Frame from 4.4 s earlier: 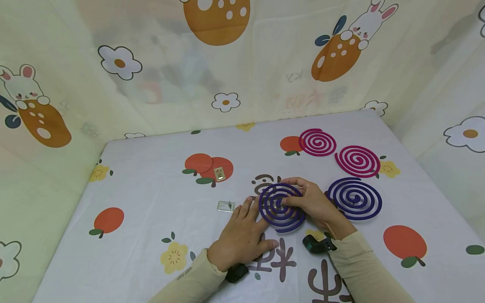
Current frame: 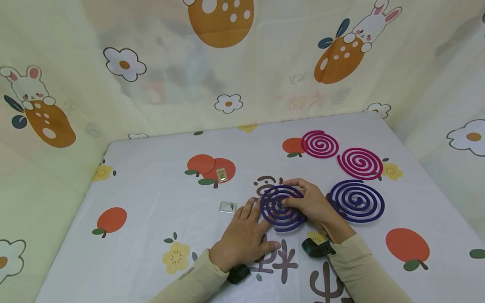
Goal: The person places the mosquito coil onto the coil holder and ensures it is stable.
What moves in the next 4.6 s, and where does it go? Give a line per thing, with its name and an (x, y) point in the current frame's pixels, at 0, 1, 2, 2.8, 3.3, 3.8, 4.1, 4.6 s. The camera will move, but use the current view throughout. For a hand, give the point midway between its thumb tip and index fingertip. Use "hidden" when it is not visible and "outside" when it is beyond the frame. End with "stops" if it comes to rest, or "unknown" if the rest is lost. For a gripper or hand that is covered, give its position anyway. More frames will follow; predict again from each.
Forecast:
purple mosquito coil: (283, 208) (283, 209) (282, 207) (283, 196) (286, 180) (287, 166) (285, 160) (285, 156)
right hand: (289, 191) (294, 201) (294, 211) (293, 204) (297, 186) (298, 173) (298, 167) (297, 163)

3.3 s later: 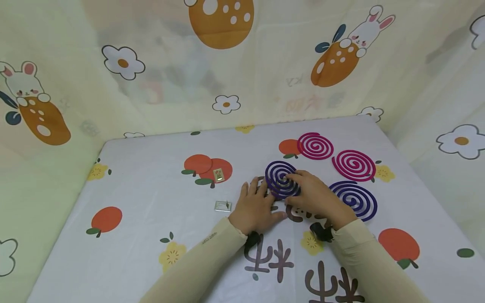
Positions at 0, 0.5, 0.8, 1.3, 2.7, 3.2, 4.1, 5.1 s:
purple mosquito coil: (283, 180) (283, 167) (282, 161) stops
small metal coil holder: (218, 175) (218, 175) (218, 175) (218, 175) (218, 175) (218, 175) (219, 175) (230, 179)
left hand: (289, 198) (291, 183) (292, 178) (291, 172) (253, 148) (227, 166) (227, 174) (240, 180)
right hand: (293, 186) (294, 174) (294, 168) (294, 164) (323, 141) (351, 143) (364, 162) (372, 163)

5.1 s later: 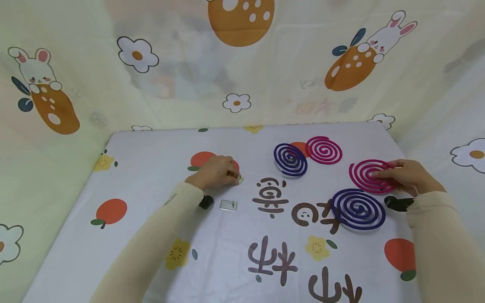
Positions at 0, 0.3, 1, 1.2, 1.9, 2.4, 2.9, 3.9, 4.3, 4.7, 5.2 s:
small metal coil holder: (237, 178) (243, 184) (252, 192) (254, 194) (264, 204) (271, 212) (273, 213) hidden hidden hidden hidden
pink mosquito coil: (373, 176) (376, 172) (367, 173) (364, 173) (347, 180) (334, 183) (316, 190) (291, 204) (285, 208) (283, 210) (280, 212)
left hand: (247, 180) (251, 184) (259, 189) (261, 191) (271, 203) (278, 212) (279, 218) (284, 230) (284, 231) (288, 232) (290, 233)
right hand: (382, 170) (383, 164) (375, 162) (372, 162) (356, 168) (343, 169) (326, 176) (300, 190) (296, 194) (293, 195) (291, 197)

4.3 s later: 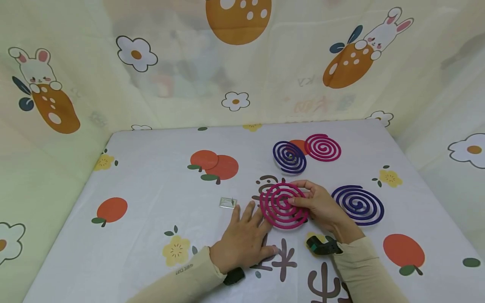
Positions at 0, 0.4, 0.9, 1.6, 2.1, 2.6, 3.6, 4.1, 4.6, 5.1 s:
pink mosquito coil: (284, 205) (282, 207) (279, 210) (279, 212) (279, 215) (279, 216) (280, 212) stops
right hand: (295, 191) (292, 193) (290, 195) (289, 198) (289, 200) (289, 201) (289, 198) stops

